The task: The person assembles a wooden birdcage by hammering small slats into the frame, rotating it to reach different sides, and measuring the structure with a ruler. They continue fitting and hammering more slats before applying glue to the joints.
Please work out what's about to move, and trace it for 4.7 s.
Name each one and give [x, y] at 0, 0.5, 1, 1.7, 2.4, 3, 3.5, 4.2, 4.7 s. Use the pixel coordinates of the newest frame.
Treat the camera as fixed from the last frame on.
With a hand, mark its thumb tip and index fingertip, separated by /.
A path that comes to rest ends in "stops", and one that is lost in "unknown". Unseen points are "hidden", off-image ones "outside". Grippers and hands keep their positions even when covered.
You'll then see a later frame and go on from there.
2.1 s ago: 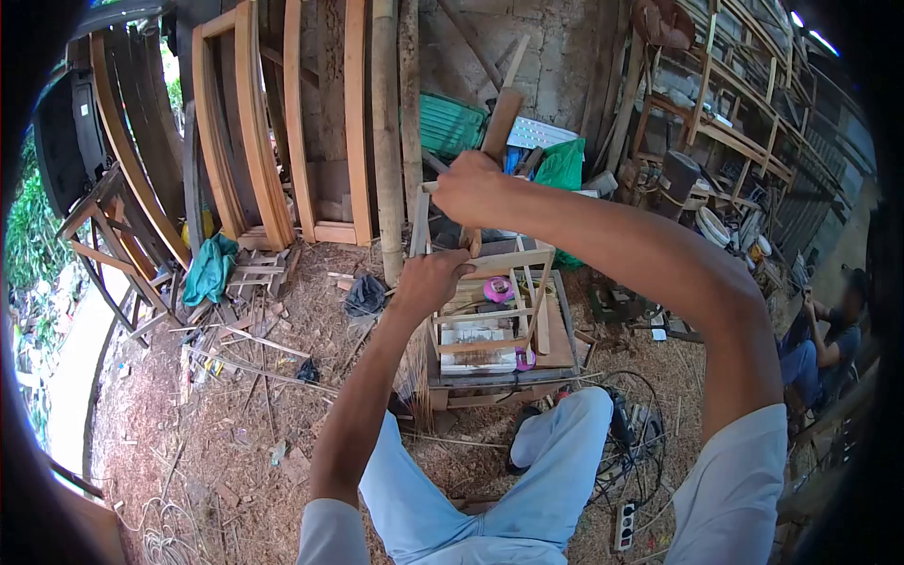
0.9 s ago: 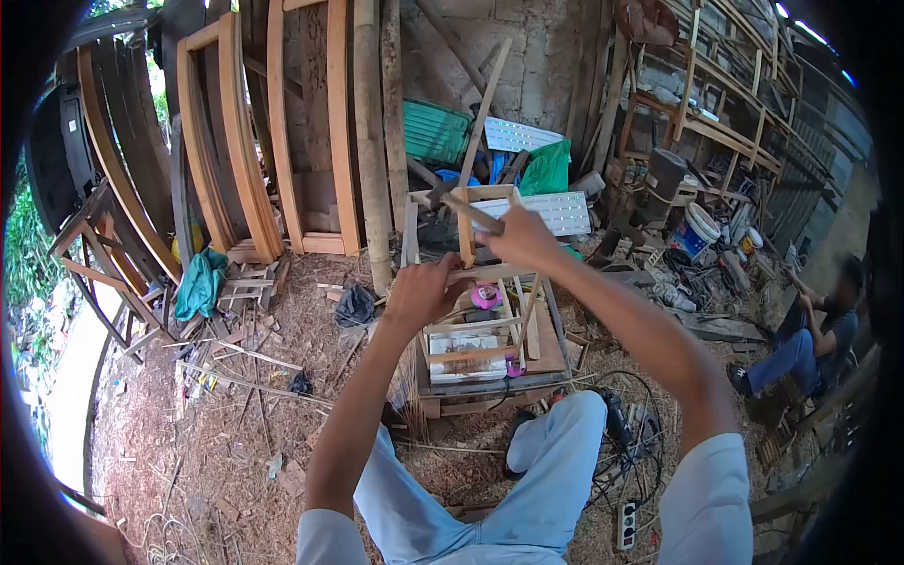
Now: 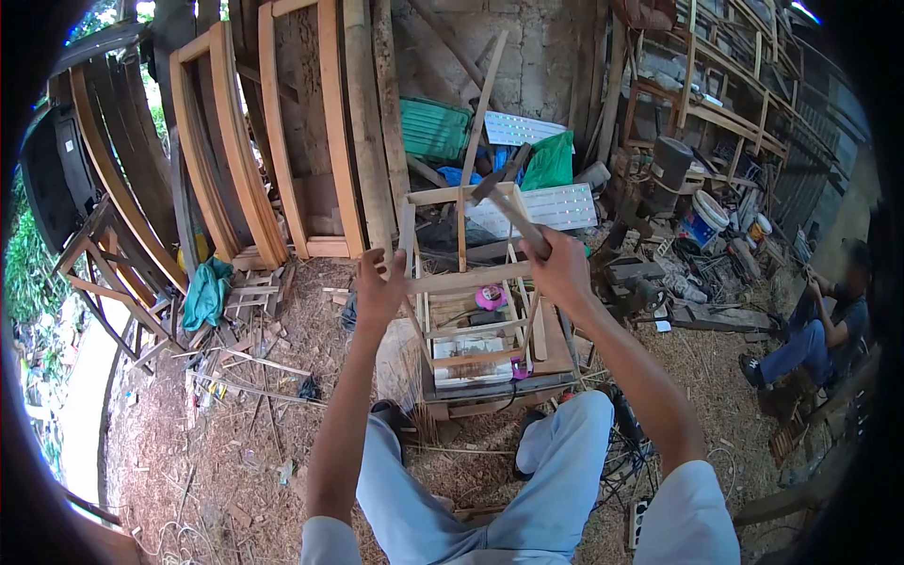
wooden birdcage frame: [470, 280] [482, 220] [477, 239] [457, 290] [434, 303] stops
hammer with wooden handle: [525, 230] [576, 232] [558, 271] [525, 358] [481, 368] [467, 379] stops
left hand: [398, 250]/[385, 250] [407, 223]/[405, 205] [397, 244]/[393, 208] [424, 313]/[451, 286] [419, 344]/[390, 331] [445, 378]/[425, 352] stops
right hand: [523, 238]/[534, 241] [554, 244]/[558, 242] [532, 267]/[535, 277] [512, 351]/[512, 358] [488, 379]/[483, 355] [476, 392]/[469, 368] stops

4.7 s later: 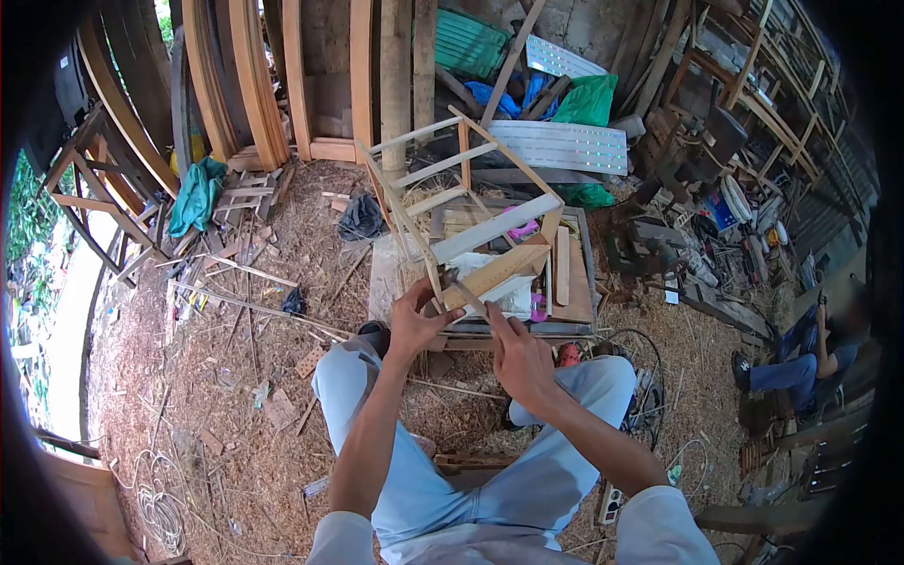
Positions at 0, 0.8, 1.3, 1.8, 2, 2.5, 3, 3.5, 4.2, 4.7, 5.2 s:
wooden birdcage frame: [460, 216] [463, 214] [462, 213] [466, 216] [467, 211] [474, 203] [523, 116] [499, 164] [459, 196] [418, 210] [434, 216]
hammer with wooden handle: [492, 318] [499, 317] [577, 285] [594, 302] [565, 310] [524, 305] [584, 229] [627, 177] [574, 139] [593, 197] [587, 179]
left hand: [460, 311]/[443, 277] [462, 309]/[445, 277] [461, 310]/[443, 276] [462, 311]/[445, 282] [460, 307]/[449, 278] [459, 264]/[451, 231] [474, 95]/[460, 75] [511, 335]/[518, 302] [501, 143]/[507, 127] [453, 156]/[450, 145] [469, 152]/[466, 139]
right hand: [500, 336]/[496, 302] [505, 329]/[506, 303] [579, 294]/[585, 276] [580, 291]/[581, 289] [552, 294]/[548, 293] [513, 290]/[522, 288] [595, 187]/[594, 169] [610, 143]/[591, 130] [550, 88]/[538, 95] [570, 171]/[573, 189] [589, 172]/[584, 147]

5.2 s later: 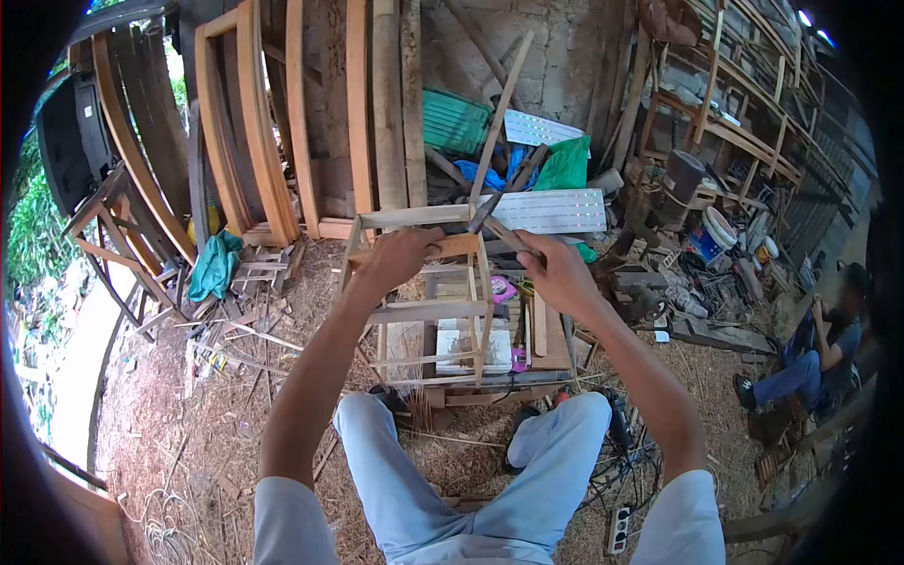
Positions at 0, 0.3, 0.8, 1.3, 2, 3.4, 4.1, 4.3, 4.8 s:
wooden birdcage frame: [418, 292] [426, 292] [422, 292] [424, 291] [425, 291] [406, 285] [399, 234] [435, 245] [444, 264]
hammer with wooden handle: [525, 254] [535, 250] [538, 252] [541, 244] [541, 261] [500, 299] [514, 250] [536, 261] [540, 268]
left hand: [439, 243]/[438, 233] [448, 249]/[448, 238] [444, 251]/[446, 239] [449, 248]/[452, 238] [452, 255]/[453, 243] [424, 270]/[433, 259] [307, 237]/[337, 248] [345, 234]/[370, 254] [356, 249]/[384, 260]
right hand: [525, 249]/[523, 230] [532, 248]/[523, 222] [538, 252]/[525, 229] [540, 251]/[527, 226] [546, 267]/[534, 243] [474, 262]/[478, 273] [493, 236]/[483, 218] [521, 231]/[505, 226] [526, 250]/[513, 252]

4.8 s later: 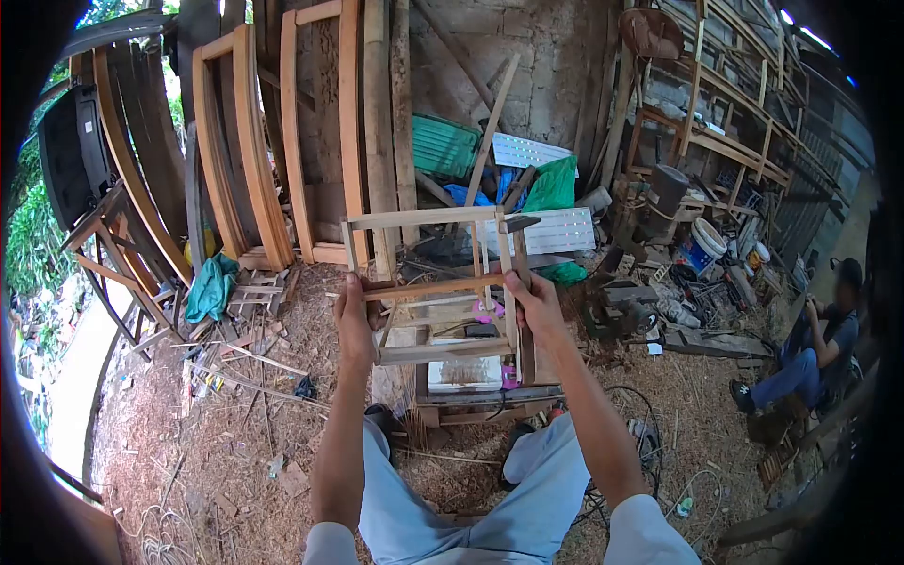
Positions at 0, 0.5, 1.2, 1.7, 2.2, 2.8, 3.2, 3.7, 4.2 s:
wooden birdcage frame: [431, 285] [430, 281] [424, 311] [418, 313] [418, 313] [421, 310] stops
hammer with wooden handle: [523, 287] [543, 282] [515, 352] [508, 354] [511, 352] [510, 353] [514, 350] [517, 355] [513, 359]
left hand: [348, 272]/[375, 283] [357, 282]/[377, 292] [415, 359]/[413, 352] [420, 376]/[415, 362] [418, 374]/[415, 366] [414, 378]/[410, 377] [416, 377]/[410, 365] [417, 377]/[413, 369] [417, 379]/[415, 371]
right hand: [508, 270]/[497, 273] [527, 273]/[525, 264] [517, 363]/[517, 340] [510, 360]/[509, 336] [512, 361]/[513, 338] [512, 369]/[512, 338] [516, 368]/[516, 342] stops

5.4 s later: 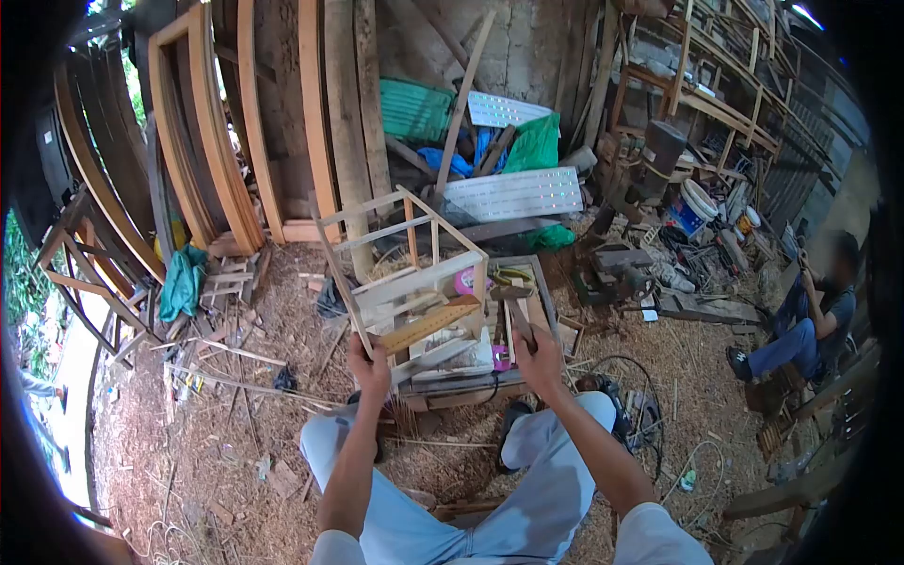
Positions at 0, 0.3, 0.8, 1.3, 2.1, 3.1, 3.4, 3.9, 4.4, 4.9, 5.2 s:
wooden birdcage frame: [405, 287] [381, 259] [372, 266] [385, 266] [388, 262] [368, 299] [352, 302] stops
hammer with wooden handle: [525, 329] [504, 263] [532, 243] [553, 268] [557, 275] [487, 356] [459, 371] [489, 301] [480, 295] stops
left hand: [375, 338]/[374, 336] [305, 259]/[309, 263] [262, 284]/[301, 288] [276, 295]/[309, 291] [274, 284]/[309, 277] [394, 306]/[377, 294] [386, 321]/[377, 302] [384, 343]/[377, 319] [394, 340]/[387, 315] stops
right hand: [517, 333]/[520, 326] [482, 252]/[479, 244] [487, 241]/[473, 234] [511, 249]/[493, 242] [509, 246]/[492, 245] [469, 330]/[465, 323] [441, 350]/[436, 347] [478, 288]/[482, 290] [478, 307]/[491, 304] [481, 301]/[493, 297] [478, 300]/[491, 295]

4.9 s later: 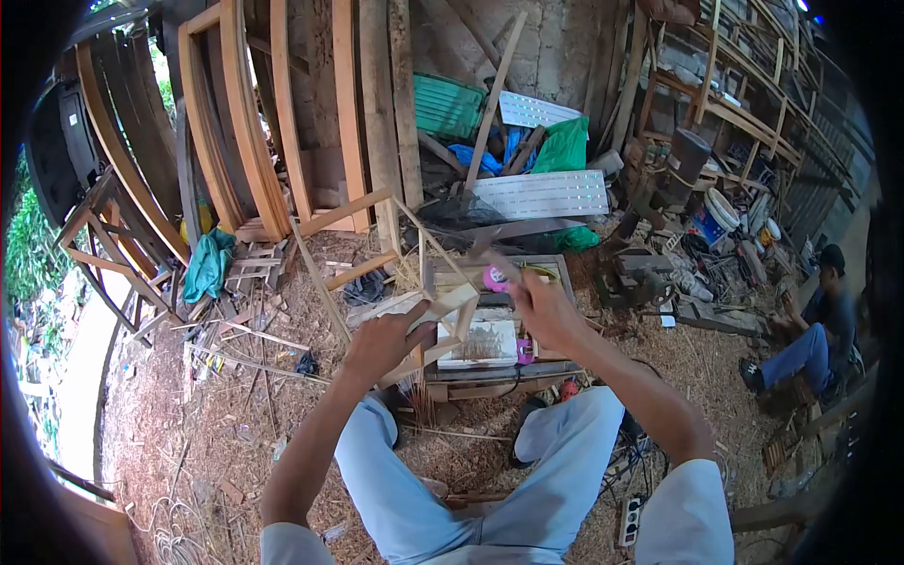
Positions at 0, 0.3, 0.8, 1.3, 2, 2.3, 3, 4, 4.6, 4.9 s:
wooden birdcage frame: [387, 282] [386, 285] [388, 285] [387, 286] [364, 244] [363, 242] [400, 218] [446, 263] [418, 275] [417, 277]
hammer with wooden handle: [517, 282] [512, 284] [513, 304] [518, 287] [499, 254] [524, 249] [545, 246] [531, 289] [511, 308] [516, 310]
left hand: [429, 324]/[425, 300] [429, 325]/[425, 300] [434, 325]/[427, 302] [422, 313]/[411, 298] [260, 244]/[281, 252] [258, 255]/[300, 264] [299, 235]/[317, 275] [386, 322]/[408, 325] [447, 309]/[439, 287] [472, 316]/[461, 299]
right hand: [512, 294]/[523, 290] [510, 292]/[521, 288] [512, 303]/[524, 304] [508, 294]/[517, 297] [471, 237]/[472, 218] [496, 224]/[484, 214] [526, 209]/[500, 206] [510, 245]/[508, 256] [482, 287]/[471, 286] [483, 290]/[487, 300]

